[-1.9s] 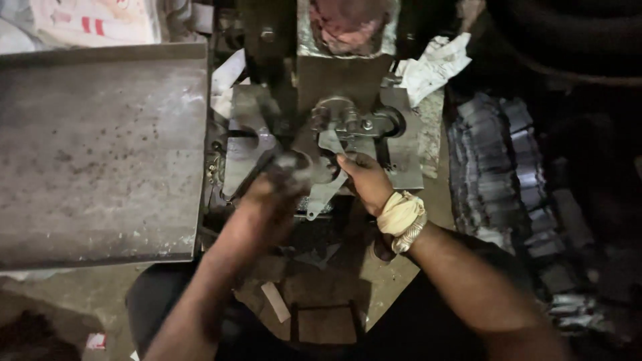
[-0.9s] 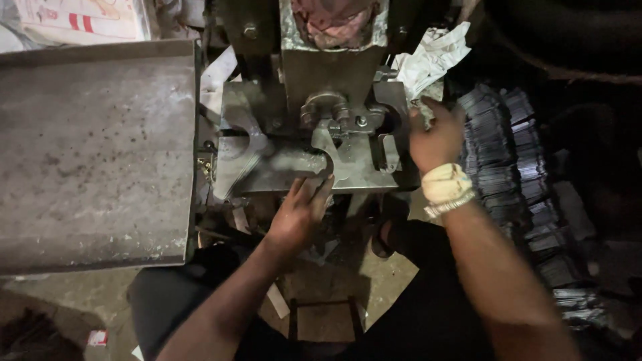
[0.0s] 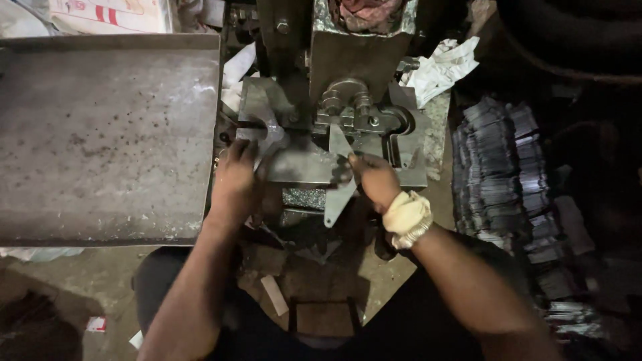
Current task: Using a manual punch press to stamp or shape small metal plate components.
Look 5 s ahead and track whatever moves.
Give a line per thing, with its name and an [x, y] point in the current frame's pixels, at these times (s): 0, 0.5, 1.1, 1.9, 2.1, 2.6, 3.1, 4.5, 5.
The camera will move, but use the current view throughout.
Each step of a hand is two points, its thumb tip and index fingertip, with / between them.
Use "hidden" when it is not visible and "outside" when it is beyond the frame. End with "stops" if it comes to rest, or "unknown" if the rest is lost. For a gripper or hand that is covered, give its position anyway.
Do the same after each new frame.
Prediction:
notched metal plate: [347, 172] [342, 166] [431, 166] [424, 132] [424, 132] [424, 132] [424, 132] hidden hidden
notched metal plate: [273, 132] [273, 132] [360, 164] [357, 164] [357, 164] [353, 181] [345, 173] [422, 123] [422, 123]
notched metal plate: hidden hidden [279, 137] [279, 137] [279, 137] [279, 137] [279, 137] [349, 162] [343, 190]
left hand: [264, 165]/[256, 142] [262, 164]/[262, 140] [345, 220]/[351, 198] [336, 206]/[347, 182] [344, 207]/[349, 187] [275, 173]/[272, 148] [259, 172]/[260, 147] [335, 200]/[342, 175] [318, 195]/[320, 174]
right hand: [349, 160]/[344, 171] [344, 150]/[339, 161] [434, 162]/[433, 159] [431, 133]/[434, 126] [388, 175]/[380, 154] [353, 183]/[351, 182] [346, 153]/[338, 163] [409, 144]/[409, 136] [353, 198]/[344, 185]

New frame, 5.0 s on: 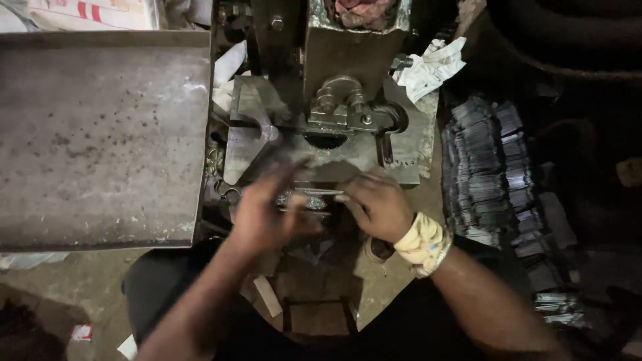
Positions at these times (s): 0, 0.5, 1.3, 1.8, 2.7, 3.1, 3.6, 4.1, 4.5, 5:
notched metal plate: [336, 190] [339, 165] [401, 168] [417, 129] [422, 117] [422, 117] [422, 117] hidden hidden hidden
notched metal plate: [268, 132] [268, 132] [344, 153] [343, 152] [341, 182] [344, 160] [343, 166] [447, 139] [420, 118] [421, 121]
notched metal plate: hidden hidden [275, 128] [275, 128] [275, 128] [275, 128] [331, 151] [350, 152] [347, 153] [343, 145]
left hand: [310, 195]/[312, 174] [249, 168]/[250, 142] [326, 196]/[337, 170] [325, 197]/[338, 169] [281, 172]/[279, 142] [253, 166]/[258, 138] [315, 192]/[322, 175] [336, 192]/[341, 167] [329, 195]/[340, 166] [335, 194]/[340, 170]
right hand: [345, 198]/[336, 184] [343, 147]/[337, 155] [403, 161]/[402, 159] [419, 112]/[423, 106] [343, 184]/[338, 174] [347, 143]/[342, 154] [351, 150]/[350, 159] [453, 126]/[455, 129] [419, 110]/[427, 107] [355, 185]/[346, 158]

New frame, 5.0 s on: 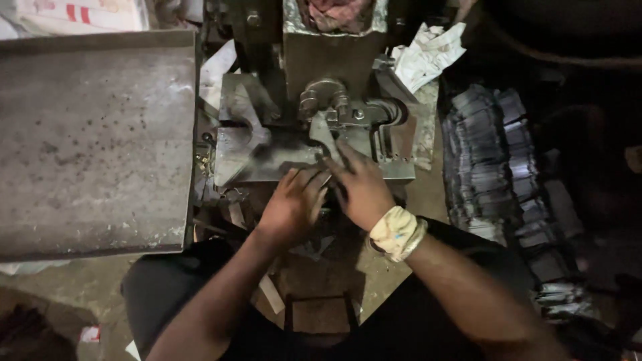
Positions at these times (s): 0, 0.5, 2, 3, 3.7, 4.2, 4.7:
notched metal plate: [329, 148] [333, 172] [405, 110] [397, 108] [397, 108] [397, 108] hidden
notched metal plate: [258, 134] [258, 134] [328, 149] [324, 181] [332, 160] [352, 172] [417, 139]
notched metal plate: hidden hidden [256, 128] [256, 128] [256, 128] [261, 128] [323, 153]
left hand: [323, 200]/[327, 175] [245, 167]/[244, 141] [315, 192]/[323, 167] [309, 198]/[313, 168] [243, 161]/[246, 136] [238, 147]/[243, 131] [306, 182]/[306, 157]
right hand: [344, 189]/[333, 162] [338, 155]/[331, 163] [412, 98]/[413, 94] [333, 203]/[326, 181] [337, 142]/[334, 153] [360, 160]/[357, 162] [428, 131]/[422, 135]

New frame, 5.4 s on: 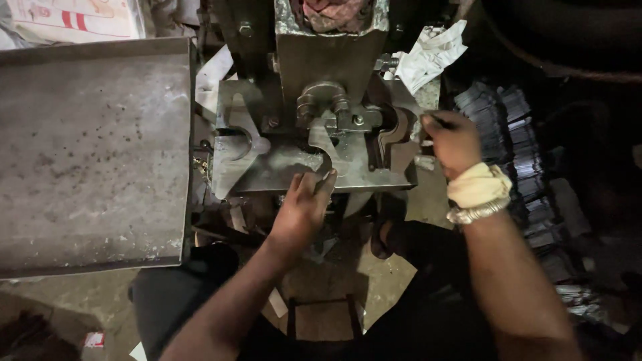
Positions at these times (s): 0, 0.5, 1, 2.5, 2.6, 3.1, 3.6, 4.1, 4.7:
notched metal plate: [332, 160] [330, 158] [321, 198] [407, 124] [398, 120] [392, 116] [392, 116] hidden hidden
notched metal plate: [258, 144] [258, 144] [258, 144] [322, 152] [321, 154] [323, 156] [330, 178] [337, 162] [343, 161]
notched metal plate: hidden hidden hidden [250, 140] [250, 140] [250, 140] [250, 140] [250, 140] [269, 147]
left hand: [324, 201]/[333, 172] [320, 201]/[329, 172] [301, 200]/[296, 172] [316, 197]/[318, 172] [313, 199]/[318, 172] [313, 198]/[318, 171] [279, 189]/[277, 157] [266, 172]/[259, 170] [298, 171]/[293, 172]
right hand: [427, 117]/[424, 116] [407, 117]/[412, 109] [341, 208]/[333, 192] [418, 116]/[417, 114] [410, 103]/[408, 102] [363, 151]/[362, 141] [334, 190]/[327, 181] [340, 145]/[342, 159] [355, 146]/[351, 150]

